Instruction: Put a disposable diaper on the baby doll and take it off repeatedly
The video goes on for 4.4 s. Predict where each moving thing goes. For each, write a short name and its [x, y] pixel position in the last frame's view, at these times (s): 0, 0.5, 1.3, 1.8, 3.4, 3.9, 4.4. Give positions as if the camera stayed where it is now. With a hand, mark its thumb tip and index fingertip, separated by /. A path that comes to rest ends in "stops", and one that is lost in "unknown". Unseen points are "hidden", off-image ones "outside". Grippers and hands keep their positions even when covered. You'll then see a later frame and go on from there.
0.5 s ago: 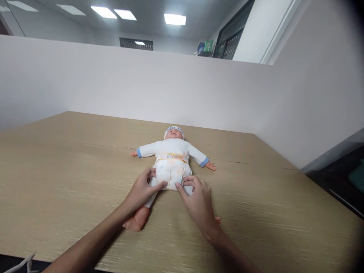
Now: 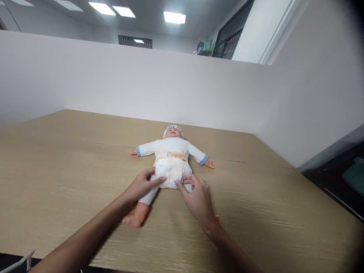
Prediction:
baby doll in white outfit: [172, 162] [172, 162] [172, 162] [172, 164] outside outside outside
white disposable diaper: [171, 170] [171, 170] [172, 169] [172, 169] [172, 169] [172, 169] outside
left hand: [167, 177]/[165, 176] [168, 177]/[169, 176] [154, 173]/[150, 166] [149, 151]/[142, 141] unknown
right hand: [176, 180]/[181, 181] [176, 179]/[177, 182] [188, 185]/[189, 178] [197, 159]/[202, 151] outside outside outside

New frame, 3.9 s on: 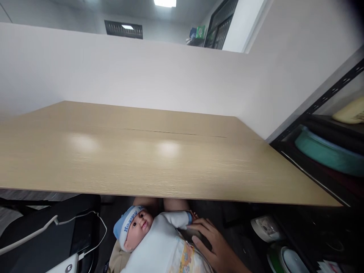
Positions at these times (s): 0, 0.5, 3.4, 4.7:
baby doll in white outfit: [161, 249] [164, 245] [155, 263] [151, 262]
white disposable diaper: [189, 259] [190, 259] [185, 225] [184, 231]
left hand: [158, 241]/[161, 226] [178, 271]/[184, 261] outside outside
right hand: [193, 237]/[185, 230] [189, 229]/[190, 242] [185, 221]/[190, 225] [171, 205]/[172, 196]

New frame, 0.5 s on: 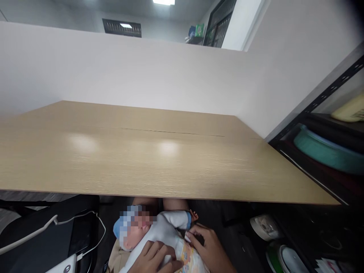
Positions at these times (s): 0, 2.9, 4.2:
baby doll in white outfit: [162, 244] [153, 263] [149, 262]
white disposable diaper: [189, 258] [184, 223] [183, 227]
left hand: [176, 270]/[183, 260] outside outside
right hand: [188, 228]/[189, 241] [184, 219]/[188, 224] [170, 204]/[171, 195]

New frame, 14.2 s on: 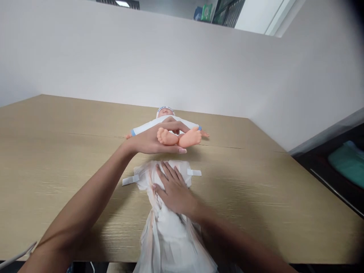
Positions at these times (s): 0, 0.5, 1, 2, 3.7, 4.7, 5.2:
baby doll in white outfit: [171, 133] [171, 127] [172, 127] [167, 141] stops
white disposable diaper: [169, 216] [167, 192] [164, 172] [167, 169] [167, 141] [168, 143] [169, 146]
left hand: [185, 153]/[190, 139] [180, 142]/[183, 129] [179, 140]/[182, 128] [137, 180]/[154, 174] [163, 122]/[159, 130] [176, 130]/[178, 129] [183, 133]/[182, 132]

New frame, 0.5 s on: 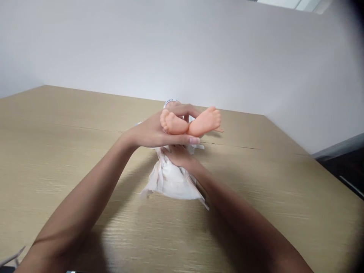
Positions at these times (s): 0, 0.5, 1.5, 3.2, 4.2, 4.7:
baby doll in white outfit: [182, 124] [182, 123] [175, 138] stops
white disposable diaper: [176, 197] [173, 174] [176, 171] [176, 138] [177, 141] [178, 144]
left hand: [199, 143]/[202, 127] [197, 141]/[201, 126] [143, 182]/[162, 177] [172, 117]/[168, 126] [188, 127]/[190, 126] [194, 131]/[193, 130]

